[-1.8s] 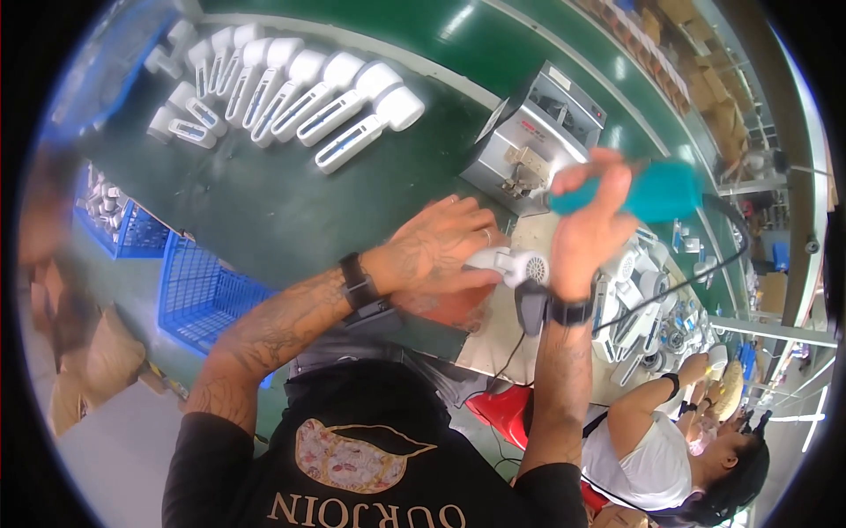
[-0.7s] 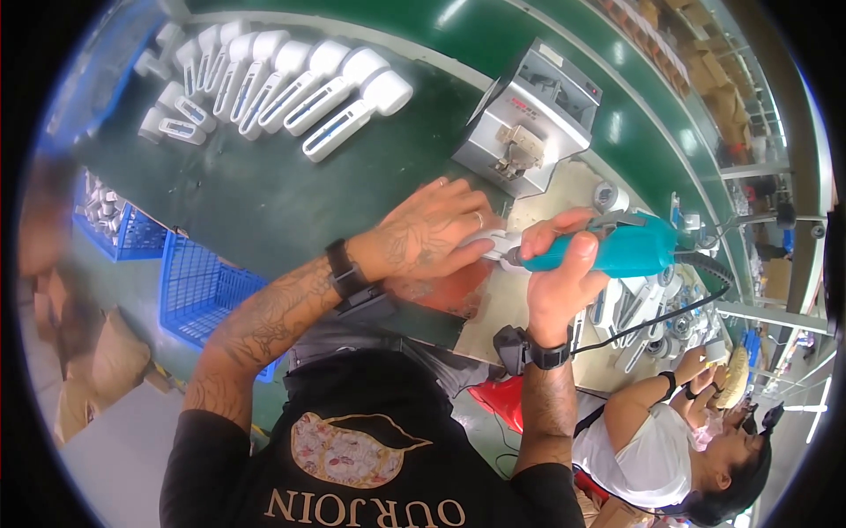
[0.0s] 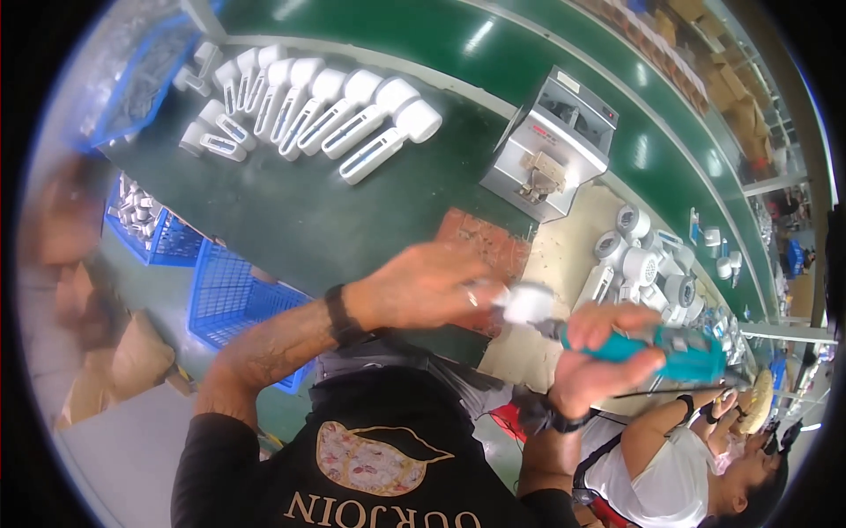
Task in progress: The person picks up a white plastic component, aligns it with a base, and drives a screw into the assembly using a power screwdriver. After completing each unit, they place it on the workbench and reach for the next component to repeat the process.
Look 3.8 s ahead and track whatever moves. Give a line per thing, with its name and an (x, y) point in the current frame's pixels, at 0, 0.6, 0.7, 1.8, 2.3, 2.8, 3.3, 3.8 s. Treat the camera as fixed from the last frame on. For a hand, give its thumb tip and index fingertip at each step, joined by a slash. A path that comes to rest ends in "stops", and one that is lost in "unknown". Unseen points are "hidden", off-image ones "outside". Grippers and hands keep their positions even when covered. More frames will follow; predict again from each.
teal power screwdriver: (645, 351) (639, 408) (639, 414) (632, 346) (636, 164) (619, 187) (625, 261) (613, 257)
white plastic handheld device: (502, 300) (418, 158) stops
white plastic handheld device: (632, 285) (632, 285) (632, 285) (521, 279) (508, 276) stops
left hand: (478, 304)/(502, 287) (585, 256)/(575, 238) (625, 290)/(603, 270) (512, 290)/(515, 266) (508, 291)/(515, 261) stops
right hand: (666, 363)/(622, 322) (628, 426)/(614, 369) (635, 431)/(612, 379) (627, 359)/(597, 299) (627, 140)/(599, 135) (600, 163)/(574, 161) (611, 245)/(589, 221) (597, 243)/(575, 234)

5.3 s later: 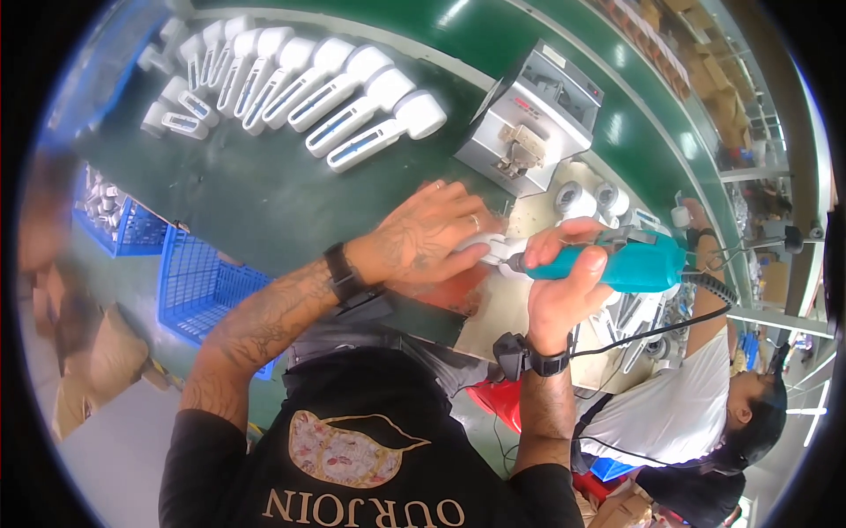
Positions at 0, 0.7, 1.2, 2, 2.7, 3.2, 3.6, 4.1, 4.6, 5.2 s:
teal power screwdriver: (608, 264) (625, 322) (622, 392) (616, 379) (615, 277) (612, 276) (612, 279) (638, 261) (609, 261) (608, 267)
white plastic handheld device: (489, 247) (481, 273) (391, 160) stops
white plastic handheld device: (570, 215) (570, 215) (570, 215) (534, 257) (495, 265) (496, 266) (497, 270) (501, 259) (491, 263) (488, 264)
left hand: (475, 251)/(495, 227) (457, 277)/(479, 257) (446, 188)/(457, 164) (514, 264)/(520, 243) (489, 280)/(498, 252) (493, 280)/(496, 249) (488, 282)/(484, 260) (493, 273)/(499, 251) (485, 280)/(492, 252) (485, 279)/(493, 251)
right hand: (598, 253)/(566, 223) (627, 329)/(583, 282) (617, 411)/(594, 355) (612, 395)/(586, 340) (621, 287)/(576, 224) (615, 279)/(573, 223) (612, 283)/(572, 222) (654, 259)/(602, 200) (615, 271)/(563, 210) (610, 278)/(562, 216)

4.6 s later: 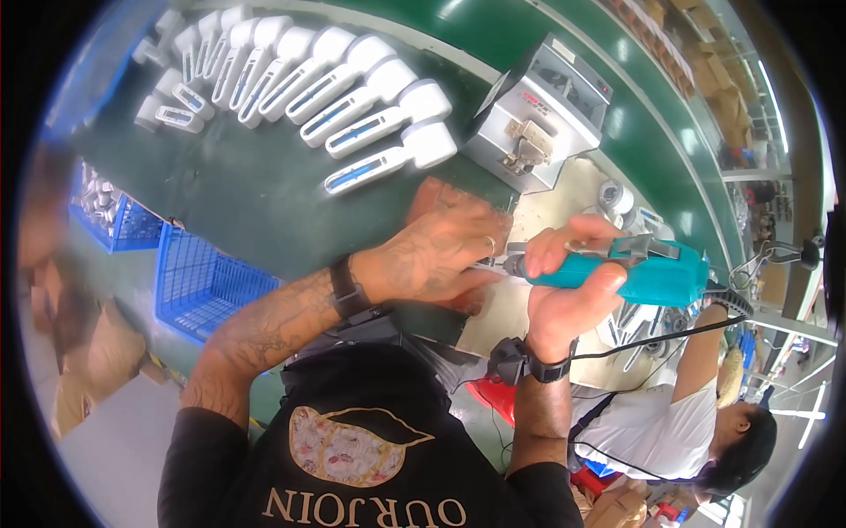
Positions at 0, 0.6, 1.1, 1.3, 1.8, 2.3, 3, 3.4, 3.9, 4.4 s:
teal power screwdriver: (619, 271) (617, 276) (620, 272) (649, 232) (633, 144) (606, 146) (611, 242) (604, 235) (620, 138) (628, 261)
white plastic handheld device: (496, 265) (493, 266) (495, 262) (498, 261) (494, 256) (486, 251) (492, 255) (490, 253) stops
left hand: (488, 281)/(497, 253) (489, 280)/(498, 252) (490, 275)/(501, 247) (491, 275)/(498, 250) (492, 266)/(498, 238) (489, 266)/(499, 232) (491, 267)/(501, 235) (492, 266)/(497, 235) (490, 260)/(501, 231) (484, 252)/(502, 227)
right hand: (626, 283)/(573, 215) (620, 289)/(571, 221) (622, 279)/(572, 211) (666, 229)/(608, 168) (626, 114)/(591, 106) (593, 125)/(563, 126) (597, 225)/(570, 210) (594, 220)/(566, 213) (608, 110)/(577, 112) (626, 243)/(589, 211)

